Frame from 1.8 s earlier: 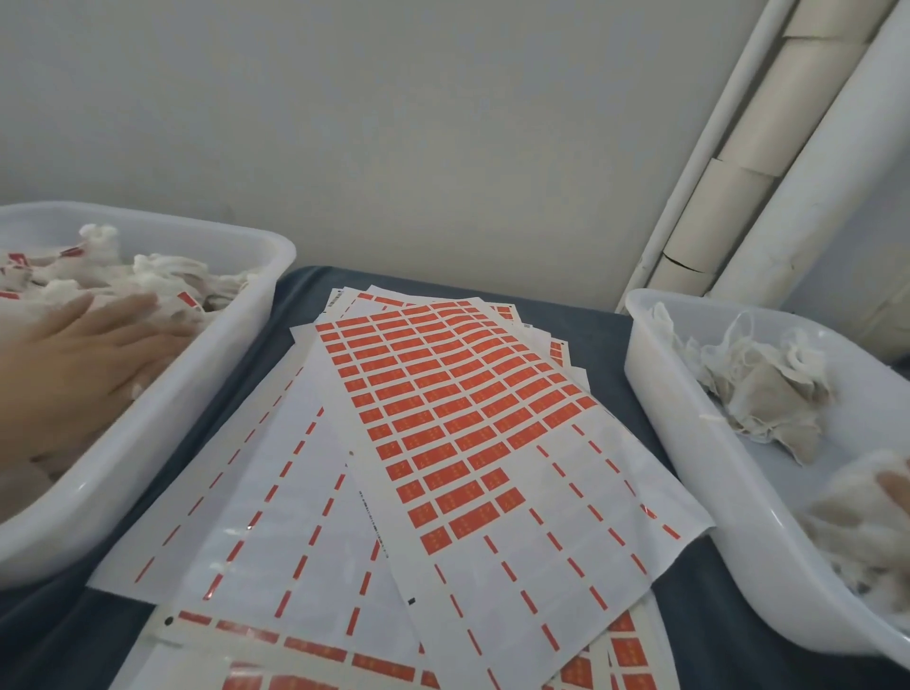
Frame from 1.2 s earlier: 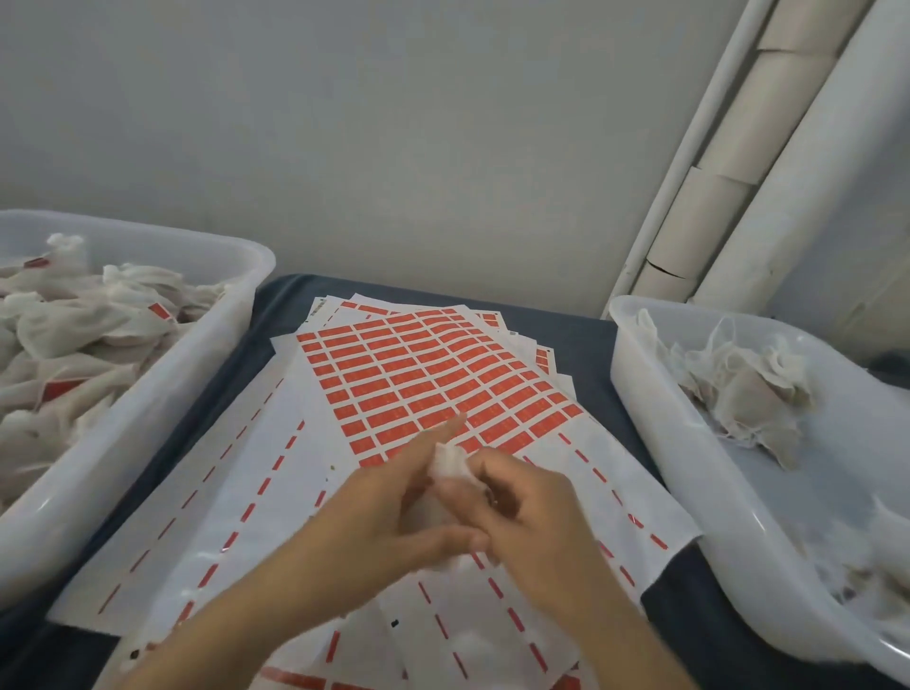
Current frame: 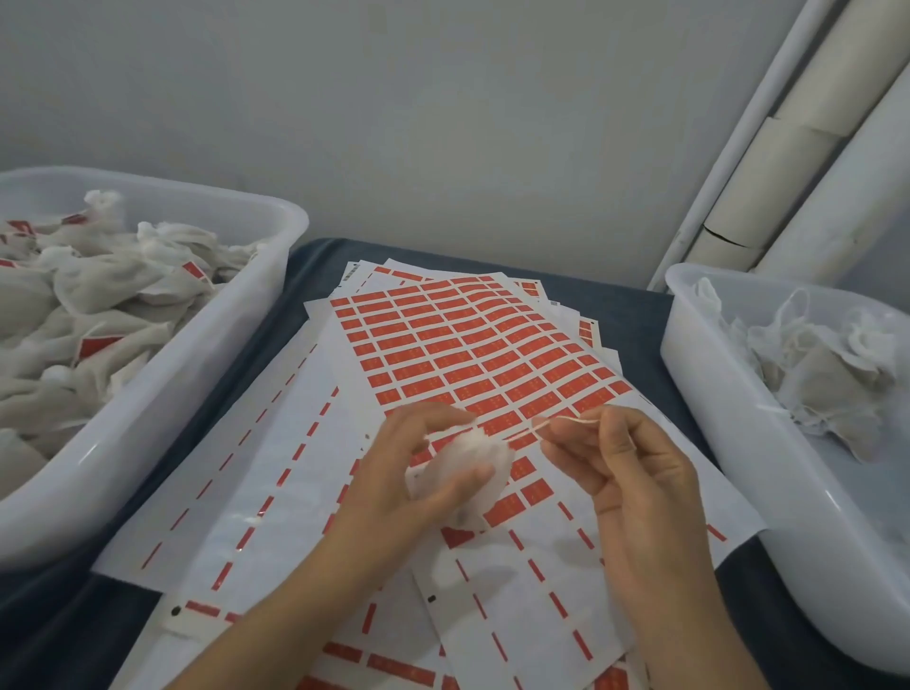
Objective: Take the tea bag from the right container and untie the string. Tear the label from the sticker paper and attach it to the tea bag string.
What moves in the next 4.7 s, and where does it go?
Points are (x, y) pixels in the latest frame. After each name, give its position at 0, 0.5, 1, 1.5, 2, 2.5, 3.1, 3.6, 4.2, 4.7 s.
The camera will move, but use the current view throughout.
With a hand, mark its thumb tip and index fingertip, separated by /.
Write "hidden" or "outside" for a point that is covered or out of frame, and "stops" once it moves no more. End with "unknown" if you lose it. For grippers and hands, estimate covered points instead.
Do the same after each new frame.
white tea bag with string: (464, 475) (395, 476) (475, 516) (497, 533) (497, 518) (483, 492) (483, 523) (500, 520) (367, 484) (336, 490)
left hand: (489, 461)/(475, 429) (406, 414)/(429, 443) (523, 536)/(500, 564) (495, 502)/(502, 495) (498, 502)/(504, 496) (487, 497)/(498, 477) (465, 452)/(457, 415) (456, 443)/(468, 474) (382, 393)/(418, 404) (504, 507)/(497, 457)
right hand: (607, 416)/(569, 413) (491, 480)/(464, 487) (485, 471)/(478, 471) (502, 474)/(488, 467) (494, 477)/(477, 461) (486, 486)/(473, 461) (496, 489)/(459, 463) (483, 490)/(466, 445) (630, 487)/(626, 456) (579, 461)/(653, 377)

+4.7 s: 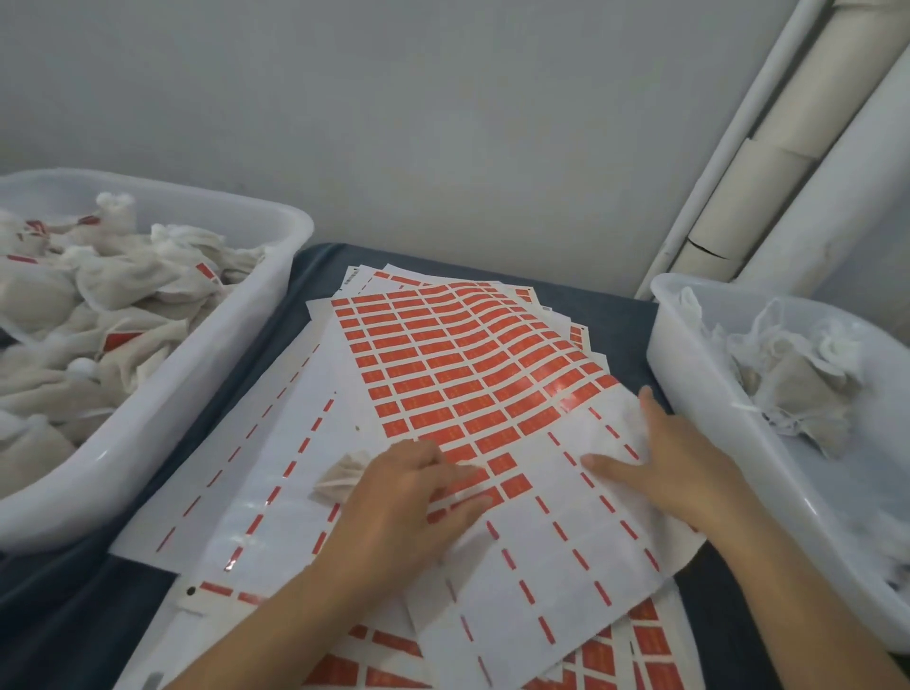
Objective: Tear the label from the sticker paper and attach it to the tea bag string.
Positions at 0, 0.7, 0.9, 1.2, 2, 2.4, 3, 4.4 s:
sticker sheet with red labels: (483, 418) (432, 441) (420, 427) (403, 437) (408, 438) (393, 425) (389, 451) (389, 451)
white tea bag with string: (343, 479) (356, 499) (351, 490) (411, 462) (379, 466) (359, 469) hidden (469, 463)
red two-panel label: (597, 386) (597, 386) (597, 386) (597, 386) (526, 454) (488, 399) (557, 448) (533, 455)
left hand: (500, 495)/(493, 451) (533, 565)/(539, 487) (511, 498)/(509, 459) (559, 467)/(550, 423) (542, 465)/(533, 454) (499, 405)/(487, 401) (557, 485)/(546, 461) (521, 450)/(528, 455)
right hand: (569, 455)/(638, 378) (600, 458)/(576, 466) (604, 488)/(585, 476) (563, 471)/(542, 451) (551, 470)/(532, 463) (554, 457)/(543, 430) (566, 454)/(539, 456) (544, 469)/(529, 449)

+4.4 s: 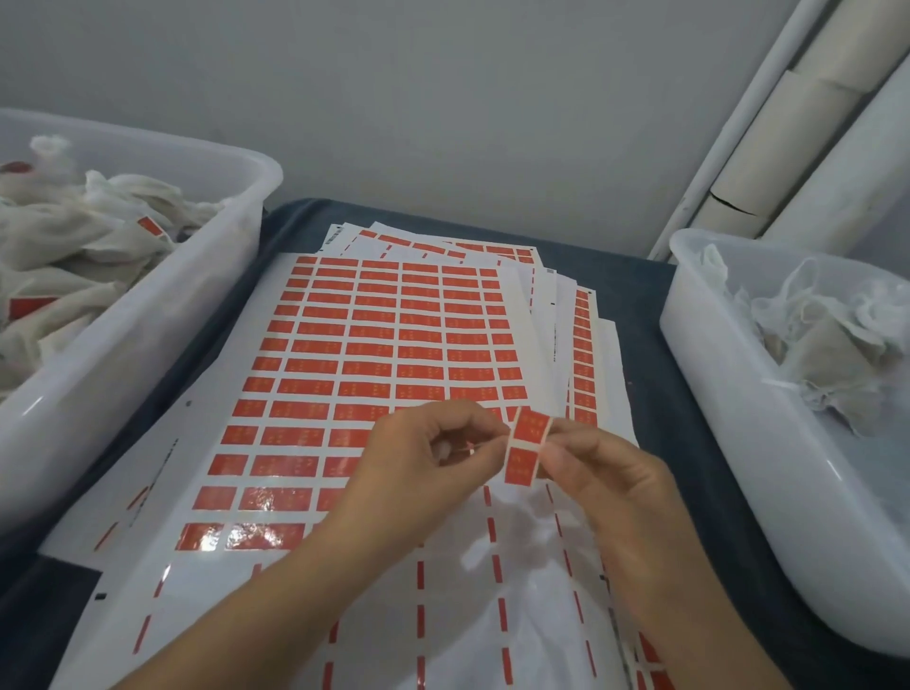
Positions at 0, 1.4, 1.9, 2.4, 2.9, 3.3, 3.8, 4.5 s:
white tea bag with string: (452, 451) (436, 505) (443, 478) (450, 451) (455, 493) (460, 531) (461, 537) (461, 548)
red two-panel label: (526, 447) (520, 436) (537, 449) (549, 447) (567, 454) (552, 436) (552, 445) (542, 453)
left hand: (515, 435)/(522, 443) (521, 428)/(519, 450) (529, 440)/(532, 455) (548, 441)/(531, 383) (555, 462)/(560, 435) (530, 433)/(541, 425) (531, 438)/(542, 436) (533, 444)/(541, 452)
right hand: (540, 461)/(522, 436) (569, 432)/(556, 399) (560, 441)/(542, 435) (561, 443)/(537, 425) (560, 437)/(568, 426) (556, 461)/(544, 420) (559, 460)/(543, 430) (544, 469)/(560, 435)

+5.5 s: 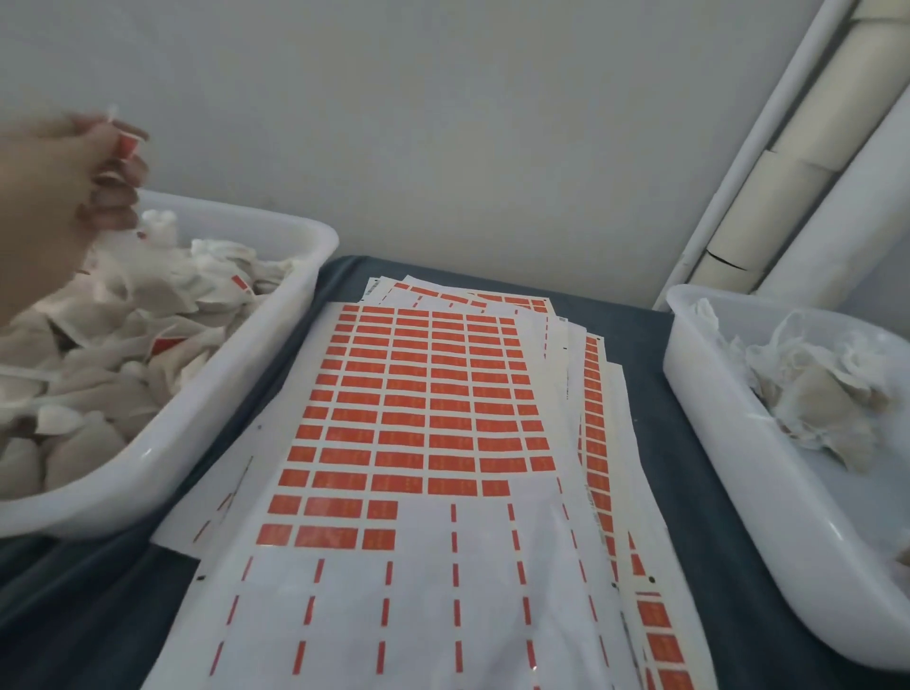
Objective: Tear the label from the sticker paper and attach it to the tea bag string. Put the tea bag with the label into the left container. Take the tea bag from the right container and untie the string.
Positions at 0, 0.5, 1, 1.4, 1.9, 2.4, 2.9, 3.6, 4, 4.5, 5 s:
white tea bag with string: hidden hidden hidden (479, 468) (462, 485) (470, 471) (424, 417) (494, 486) (510, 504) (496, 489) (521, 497)

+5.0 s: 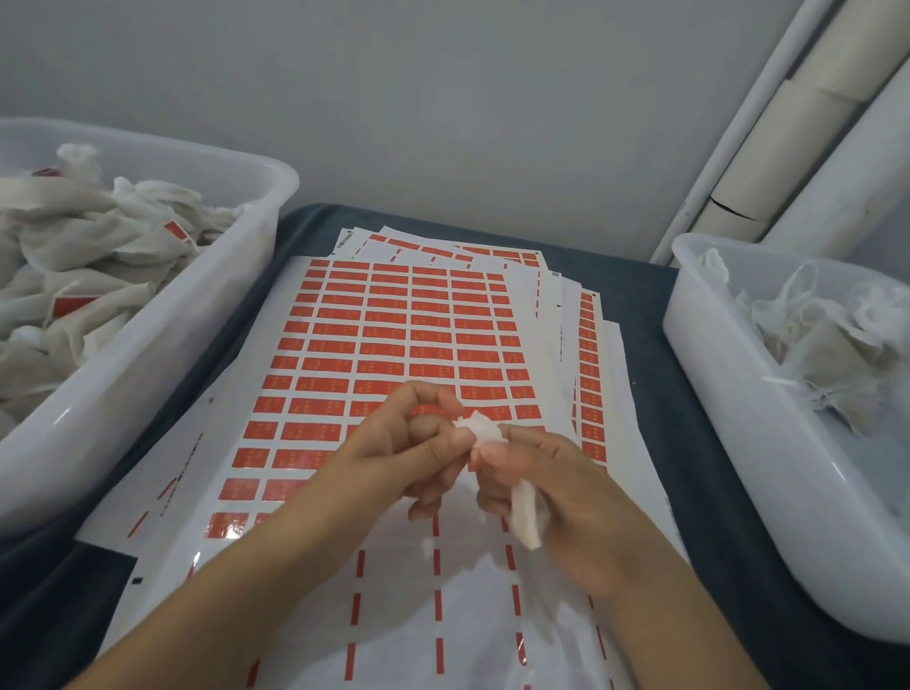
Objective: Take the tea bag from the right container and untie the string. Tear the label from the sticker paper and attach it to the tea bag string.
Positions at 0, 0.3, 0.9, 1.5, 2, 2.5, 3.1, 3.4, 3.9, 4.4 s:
white tea bag with string: (512, 481) (524, 495) (520, 485) (527, 487) (520, 477) (511, 472) (503, 479) (520, 462) (330, 447) (381, 444)
red two-panel label: (514, 433) (514, 433) (514, 433) (514, 433) (514, 433) (514, 433) (514, 433) (514, 433) (514, 433) (512, 405)
left hand: (473, 442)/(472, 414) (466, 430)/(465, 421) (488, 446)/(488, 427) (477, 440)/(490, 449) (468, 423)/(482, 446) (481, 439)/(468, 422) (469, 433)/(467, 425) (422, 390)/(433, 388) (480, 442)/(479, 394) (538, 404)/(531, 364)
right hand: (466, 435)/(455, 446) (476, 443)/(463, 452) (487, 428)/(485, 474) (493, 424)/(498, 479) (478, 437)/(458, 428) (487, 417)/(459, 427) (472, 429)/(453, 418) (498, 418)/(464, 407) (548, 422)/(569, 397) (521, 416)/(527, 405)

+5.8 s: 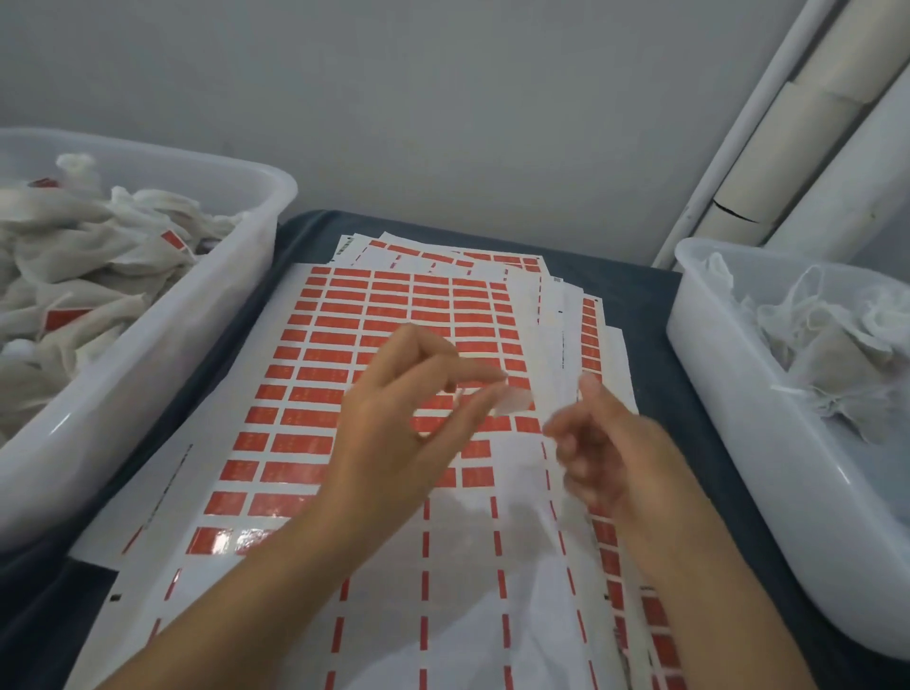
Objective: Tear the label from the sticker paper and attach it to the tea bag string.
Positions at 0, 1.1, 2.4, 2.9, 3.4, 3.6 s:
white tea bag with string: hidden (445, 417) (425, 477) (418, 471) (426, 478) (443, 427)
red two-panel label: (512, 400) (609, 302) (518, 422) (500, 405) (513, 420) (523, 415)
left hand: (506, 381)/(505, 359) (522, 402)/(530, 390) (522, 407)/(518, 423) (506, 397)/(504, 417) (513, 409)/(510, 424) (528, 407)/(514, 380)
right hand: (572, 383)/(534, 421) (524, 416)/(579, 329) (536, 425)/(529, 417) (583, 379)/(584, 338) (534, 422)/(520, 417) (549, 414)/(532, 414)

